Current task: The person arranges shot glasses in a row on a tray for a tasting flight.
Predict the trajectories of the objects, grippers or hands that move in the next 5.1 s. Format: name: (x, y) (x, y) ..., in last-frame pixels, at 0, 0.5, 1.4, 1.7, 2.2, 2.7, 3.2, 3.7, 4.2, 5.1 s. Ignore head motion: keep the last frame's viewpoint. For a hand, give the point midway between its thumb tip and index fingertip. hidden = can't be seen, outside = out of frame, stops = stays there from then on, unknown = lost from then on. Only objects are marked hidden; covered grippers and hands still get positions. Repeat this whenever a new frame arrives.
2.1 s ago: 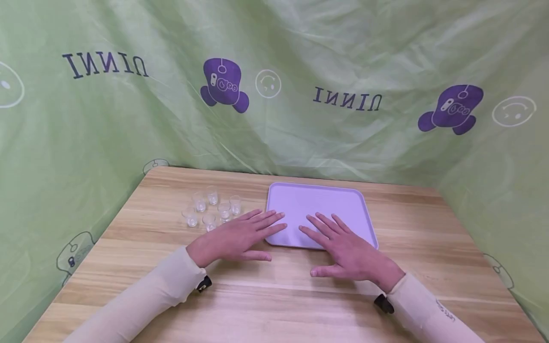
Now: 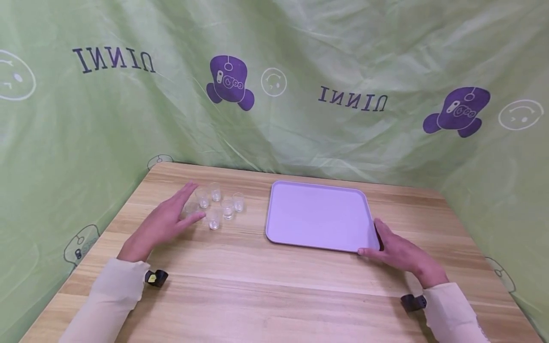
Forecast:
clear shot glass: (193, 211) (193, 211) (193, 211) (193, 211) (191, 206) (195, 197) (214, 195) (246, 201) (270, 206) (302, 209)
left hand: (199, 199) (194, 202) (193, 208) (194, 208) (191, 205) (197, 194) (215, 193) (251, 201) (274, 207) (310, 210)

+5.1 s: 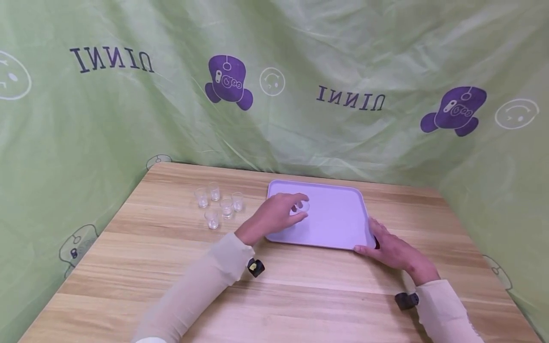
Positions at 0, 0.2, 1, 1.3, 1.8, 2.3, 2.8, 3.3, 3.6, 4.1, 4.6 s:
clear shot glass: (301, 208) (310, 209) (343, 207) (349, 206) stops
left hand: (308, 209) (317, 210) (350, 209) (355, 207) (358, 206) (360, 206) (356, 206) stops

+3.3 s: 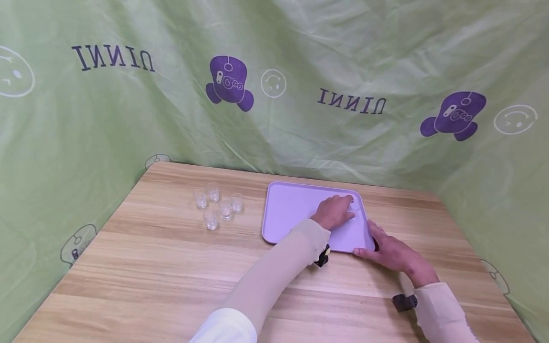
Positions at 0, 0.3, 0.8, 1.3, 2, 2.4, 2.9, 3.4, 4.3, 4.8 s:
left hand: (355, 208) (354, 209) (356, 210) (353, 209) (342, 209) (314, 212) (266, 202) (223, 199) (212, 212) (212, 216)

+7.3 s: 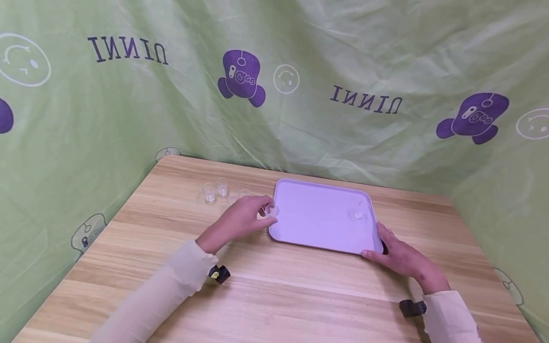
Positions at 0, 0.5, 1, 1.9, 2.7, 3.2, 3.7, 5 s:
clear shot glass: (271, 212) (297, 211) (318, 210) (336, 208) (345, 206) (349, 206) stops
left hand: (274, 216) (301, 215) (322, 213) (341, 210) (349, 207) stops

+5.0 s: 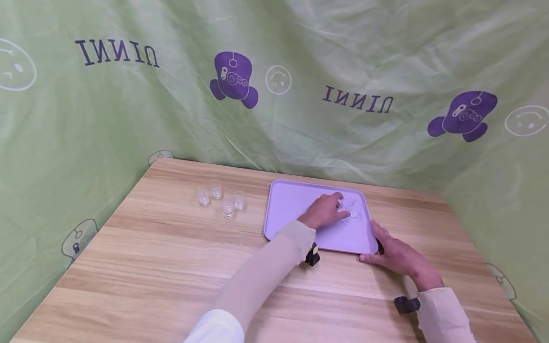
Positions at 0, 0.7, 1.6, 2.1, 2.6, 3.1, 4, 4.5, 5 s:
left hand: (347, 208) (336, 207) (300, 196) (266, 190) (249, 191) (239, 195) (227, 206) stops

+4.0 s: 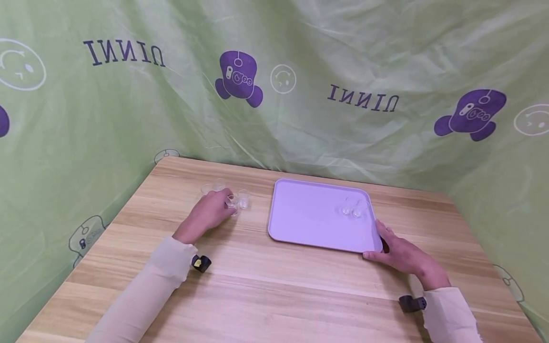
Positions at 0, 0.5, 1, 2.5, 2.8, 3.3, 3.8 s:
clear shot glass: (232, 204) (230, 203) (229, 200) (283, 205) (297, 205) (319, 206) (329, 204)
left hand: (232, 204) (230, 204) (231, 201) (286, 209) (300, 207) (322, 207) (333, 204)

